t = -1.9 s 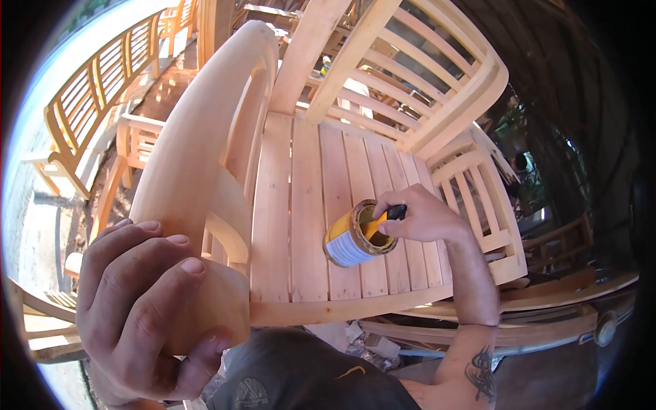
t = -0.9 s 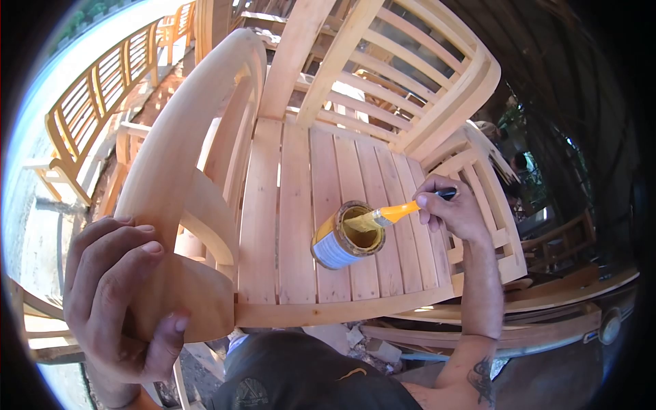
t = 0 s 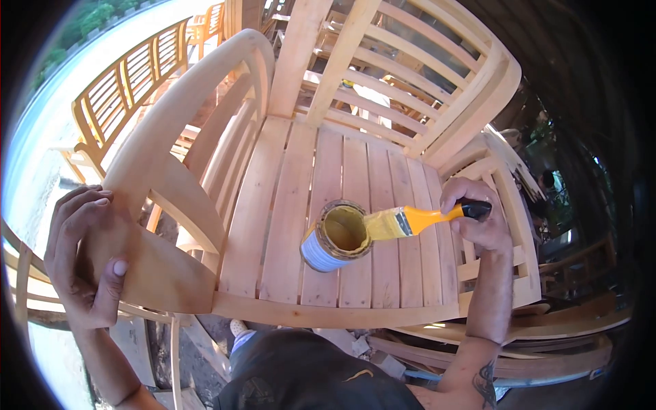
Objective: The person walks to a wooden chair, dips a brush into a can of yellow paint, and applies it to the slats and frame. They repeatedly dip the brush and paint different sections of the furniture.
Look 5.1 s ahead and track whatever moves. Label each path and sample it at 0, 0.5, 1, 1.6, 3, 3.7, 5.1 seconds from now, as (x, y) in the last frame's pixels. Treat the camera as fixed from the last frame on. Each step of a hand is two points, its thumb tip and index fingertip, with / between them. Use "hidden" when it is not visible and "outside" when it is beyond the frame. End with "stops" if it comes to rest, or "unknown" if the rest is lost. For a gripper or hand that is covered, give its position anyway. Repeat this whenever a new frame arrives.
yellow paintbrush with black handle tip: (422, 218) (415, 211) (414, 130) (304, 91) (315, 94) (309, 95) (295, 101)
left hand: (123, 262)/(100, 204) (79, 283)/(53, 217) (77, 281)/(74, 200) (86, 296)/(101, 227) (76, 294)/(105, 224) (77, 294)/(105, 225) (73, 293)/(100, 222)
right hand: (451, 227)/(448, 209) (442, 192)/(441, 195) (450, 111)/(444, 117) (303, 72)/(318, 78) (313, 83)/(321, 92) (308, 85)/(319, 90) (292, 95)/(306, 90)

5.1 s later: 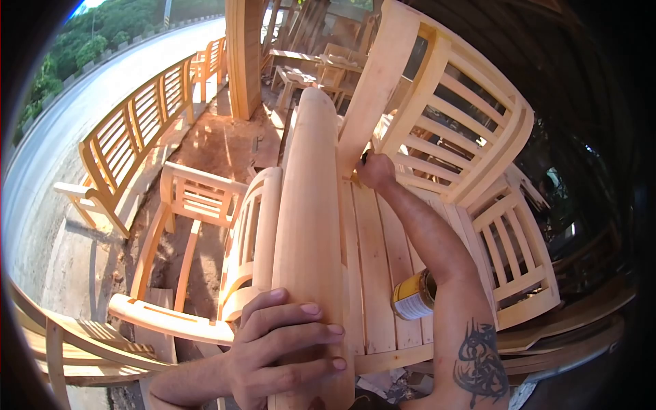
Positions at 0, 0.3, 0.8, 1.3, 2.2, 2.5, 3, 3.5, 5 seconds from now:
yellow paintbrush with black handle tip: (361, 166) (370, 160) (372, 157) (365, 148) (387, 117) (375, 142) (384, 132) (383, 123) (400, 41)
left hand: outside/(333, 363) (321, 409)/(337, 363) outside/(332, 362) outside/(332, 364) (306, 405)/(333, 365) outside/(325, 374) outside/(324, 374) outside/(319, 376) outside/(313, 375)
right hand: (359, 160)/(369, 154) (369, 154)/(378, 156) (369, 150)/(377, 150) (361, 142)/(372, 140) (378, 114)/(387, 111) (368, 137)/(377, 132) (376, 124)/(385, 121) (377, 119)/(386, 113) (391, 38)/(400, 30)

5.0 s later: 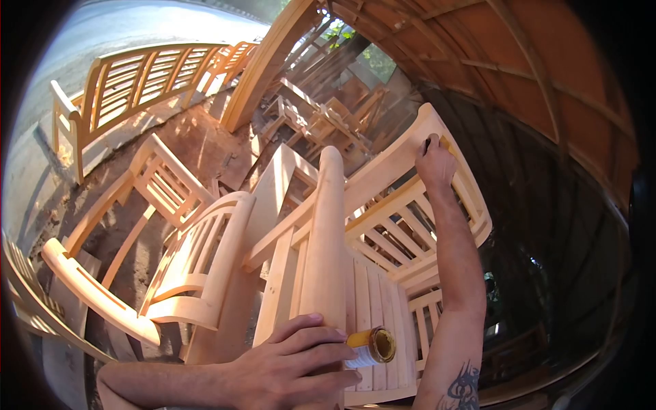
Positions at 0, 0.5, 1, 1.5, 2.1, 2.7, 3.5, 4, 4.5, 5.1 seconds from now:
yellow paintbrush with black handle tip: (425, 149) (388, 195) (401, 186) (431, 173) (445, 173) (468, 280) (459, 344) (410, 350) (421, 345) (434, 348)
left hand: outside/(355, 378) (323, 402)/(357, 375) outside/(357, 377) outside/(355, 377) outside/(356, 375) outside/(589, 92) (521, 381)/(559, 318) (415, 382)/(432, 363) (401, 383)/(416, 356) (403, 383)/(412, 354)
right hand: (421, 143)/(430, 140) (383, 189)/(391, 187) (393, 189)/(396, 182) (429, 167)/(435, 167) (445, 169)/(450, 166) (484, 285)/(483, 279) (475, 353)/(473, 344) (412, 351)/(412, 342) (431, 347)/(430, 340) (448, 349)/(448, 343)

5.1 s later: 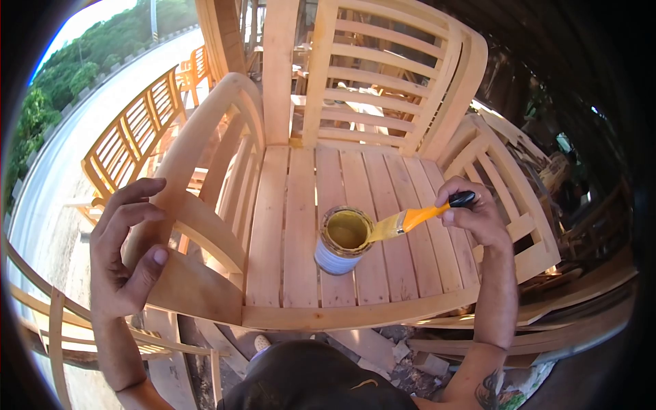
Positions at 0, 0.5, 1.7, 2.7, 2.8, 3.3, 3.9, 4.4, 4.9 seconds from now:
yellow paintbrush with black handle tip: (416, 217) (401, 206) outside outside (324, 26) (338, 3) (314, 53) outside (329, 23)
left hand: (162, 257)/(159, 214) (162, 257)/(157, 216) (166, 273)/(155, 233) (173, 277)/(163, 234) (173, 277)/(162, 233) (172, 275)/(165, 231) stops
right hand: (445, 215)/(442, 204) (421, 181)/(423, 183) outside (322, 4)/(335, 3) (318, 34)/(331, 33) outside (312, 65)/(324, 63) outside (330, 26)/(342, 26)

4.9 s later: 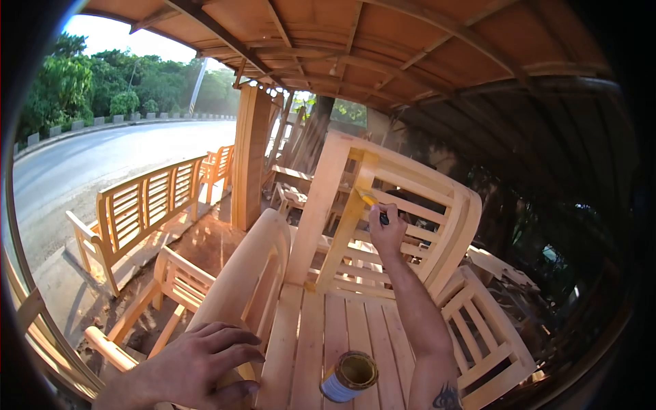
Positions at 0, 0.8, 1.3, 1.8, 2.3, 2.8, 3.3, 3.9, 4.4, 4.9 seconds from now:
yellow paintbrush with black handle tip: (372, 203) (352, 235) (351, 231) (338, 259) (363, 218) (330, 284) (348, 242) (351, 247) (323, 287) (333, 264)
right hand: (373, 207)/(380, 207) (346, 249)/(355, 247) (352, 224)/(358, 229) (334, 271)/(341, 267) (363, 210)/(368, 215) (329, 290)/(336, 287) (343, 251)/(351, 248) (348, 244)/(354, 248) (322, 285)/(328, 288) (332, 271)/(339, 272)

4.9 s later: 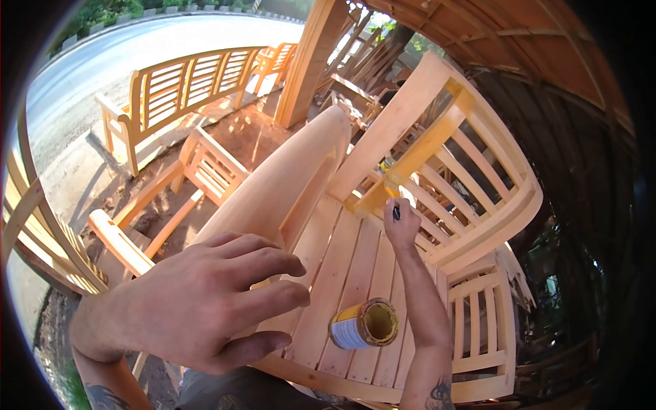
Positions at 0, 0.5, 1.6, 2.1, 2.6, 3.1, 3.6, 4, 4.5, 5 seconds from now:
yellow paintbrush with black handle tip: (393, 192) (370, 220) (372, 216) (378, 222) (389, 196) (374, 205) (365, 217) (443, 230) (418, 320) (422, 320)
left hand: (289, 343)/(298, 302) (286, 337)/(296, 301) (285, 337)/(293, 298) (288, 343)/(294, 303) (289, 344)/(298, 304) (288, 342)/(297, 300) (289, 343)/(298, 301) (293, 348)/(301, 301) (310, 337)/(294, 283) (305, 340)/(295, 274)
right hand: (390, 199)/(396, 203) (374, 225)/(378, 221) (375, 225)/(374, 219) (380, 230)/(381, 223) (380, 218)/(383, 212) (375, 211)/(377, 204) (369, 230)/(369, 224) (463, 225)/(461, 224) (422, 317)/(426, 309) (429, 312)/(435, 309)

